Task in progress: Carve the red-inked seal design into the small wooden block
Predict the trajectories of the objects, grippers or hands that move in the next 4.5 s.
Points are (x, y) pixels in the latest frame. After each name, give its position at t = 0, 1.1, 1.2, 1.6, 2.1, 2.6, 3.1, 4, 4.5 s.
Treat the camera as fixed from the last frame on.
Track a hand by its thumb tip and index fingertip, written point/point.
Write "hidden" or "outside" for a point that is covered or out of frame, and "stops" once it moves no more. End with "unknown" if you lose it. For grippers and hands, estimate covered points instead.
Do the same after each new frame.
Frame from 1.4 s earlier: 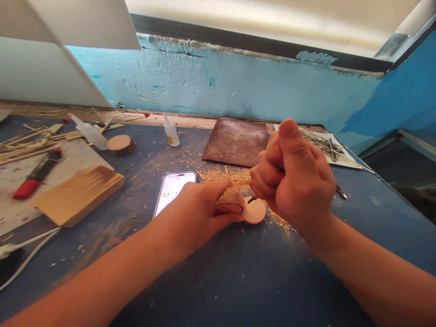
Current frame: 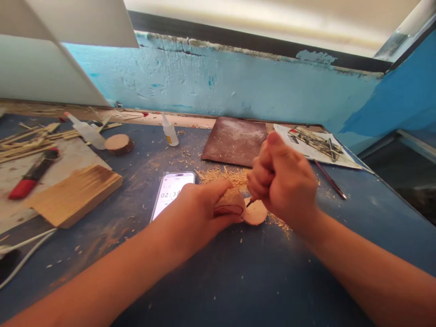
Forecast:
wooden block with red seal design: (230, 204) (229, 203) (229, 202) (230, 205) (229, 202) (226, 197) (228, 197) (237, 207) (238, 208)
wooden-handled carving knife: (251, 200) (254, 196) (253, 200) (254, 197) (255, 200) (256, 202) (259, 201) (271, 199) (272, 203)
left hand: (239, 215)/(232, 211) (239, 215)/(232, 211) (240, 215)/(232, 212) (238, 216)/(233, 212) (238, 213)/(232, 204) (245, 210)/(232, 196) (243, 212)/(240, 204) (246, 219)/(253, 216) (246, 219)/(252, 219)
right hand: (275, 123)/(278, 170) (275, 127)/(278, 168) (278, 124)/(280, 168) (273, 125)/(278, 166) (269, 133)/(274, 172) (277, 138)/(282, 176) (280, 142)/(284, 179) (298, 126)/(291, 171) (299, 127)/(291, 173)

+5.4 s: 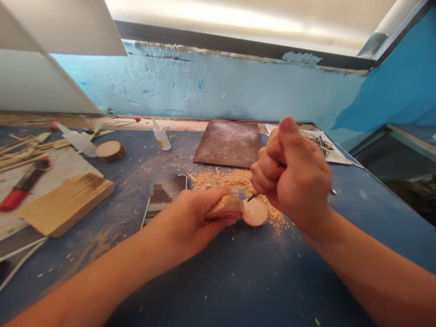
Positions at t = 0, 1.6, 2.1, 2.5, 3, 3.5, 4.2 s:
wooden block with red seal design: (225, 208) hidden (225, 208) (219, 202) (213, 196) (210, 195) (221, 209)
wooden-handled carving knife: (253, 196) (247, 199) (244, 206) (259, 196) (259, 195) (266, 194) (259, 209)
right hand: (276, 119)/(278, 168) (266, 119)/(271, 168) (256, 132)/(264, 176) (281, 114)/(293, 165) (264, 144)/(267, 171) (263, 148)/(262, 182) (279, 147)/(277, 193)

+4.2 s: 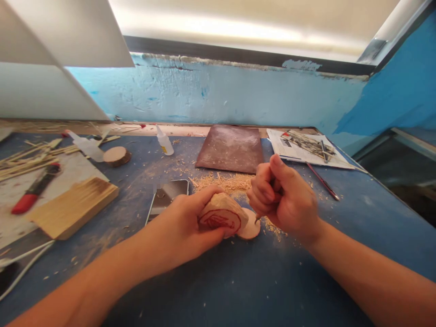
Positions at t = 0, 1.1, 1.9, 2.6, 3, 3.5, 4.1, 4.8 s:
wooden-handled carving knife: (259, 216) (237, 223) (237, 218) (240, 214) (238, 217) (239, 217) (234, 222) (240, 213)
left hand: (231, 229)/(231, 215) (227, 233)/(225, 222) stops
right hand: (277, 155)/(277, 200) (254, 146)/(264, 197) (270, 127)/(278, 193) (264, 140)/(270, 198) (263, 133)/(279, 196) (260, 141)/(272, 200) (261, 148)/(271, 205) (268, 151)/(277, 208)

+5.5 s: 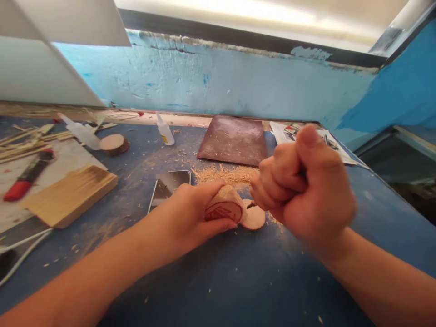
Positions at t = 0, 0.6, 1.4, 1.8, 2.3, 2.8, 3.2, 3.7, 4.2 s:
wooden block with red seal design: (224, 205) (223, 207) (223, 208) (223, 206) (221, 201) (222, 204) (225, 209) (228, 214) (230, 219)
wooden-handled carving knife: (252, 204) (248, 211) (246, 215) (250, 207) (255, 206) (269, 200) (282, 238) (276, 242) (279, 249)
left hand: (234, 222)/(226, 214) (234, 222)/(231, 213) (234, 222)/(230, 213) (234, 222)/(228, 212) (233, 217)/(224, 182) (234, 222)/(228, 177) (238, 226)/(233, 184) (243, 239)/(230, 187) (241, 242)/(234, 194)
right hand: (285, 137)/(292, 197) (279, 134)/(290, 193) (267, 148)/(274, 202) (270, 143)/(280, 194) (272, 144)/(281, 184) (268, 187)/(269, 192) (294, 249)/(275, 230) (290, 253)/(265, 231) (288, 256)/(264, 238)

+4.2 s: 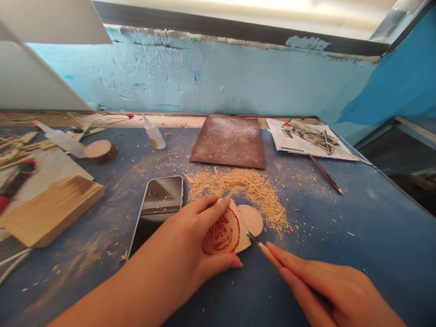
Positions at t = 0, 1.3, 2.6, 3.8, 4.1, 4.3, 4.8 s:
wooden block with red seal design: (224, 230) (224, 229) (223, 230) (211, 214) (204, 203) (195, 194) (197, 198)
wooden-handled carving knife: (278, 263) (280, 274) (281, 205) (255, 219) hidden hidden hidden
plain round wood slice: (251, 221) (251, 221) (251, 221) (251, 221) (251, 221) (241, 214) (240, 232)
left hand: (237, 255)/(228, 201) (238, 259)/(226, 200) (239, 262)/(228, 201) (230, 233)/(218, 189) (224, 212)/(210, 183) (221, 202)/(201, 176) (219, 201)/(204, 179)
right hand: (288, 272)/(262, 250) (294, 286)/(265, 259) (283, 213)/(275, 205) (244, 184)/(243, 209) (243, 227)/(240, 206) (257, 228)/(235, 207) (236, 248)/(246, 218)

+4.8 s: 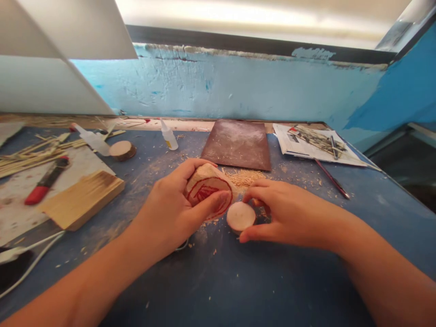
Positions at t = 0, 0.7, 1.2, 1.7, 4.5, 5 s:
wooden block with red seal design: (208, 192) (220, 214) (220, 212) hidden (224, 213) (224, 212)
wooden-handled carving knife: hidden (252, 207) (246, 211) (245, 212) (242, 217) (241, 216)
left hand: (228, 195)/(215, 175) (236, 227)/(235, 225) (234, 228)/(234, 225) unknown
right hand: (243, 239)/(252, 214) (290, 154)/(296, 189) (270, 162)/(264, 203) (289, 120)/(281, 188) (253, 144)/(263, 188) (256, 143)/(265, 186)

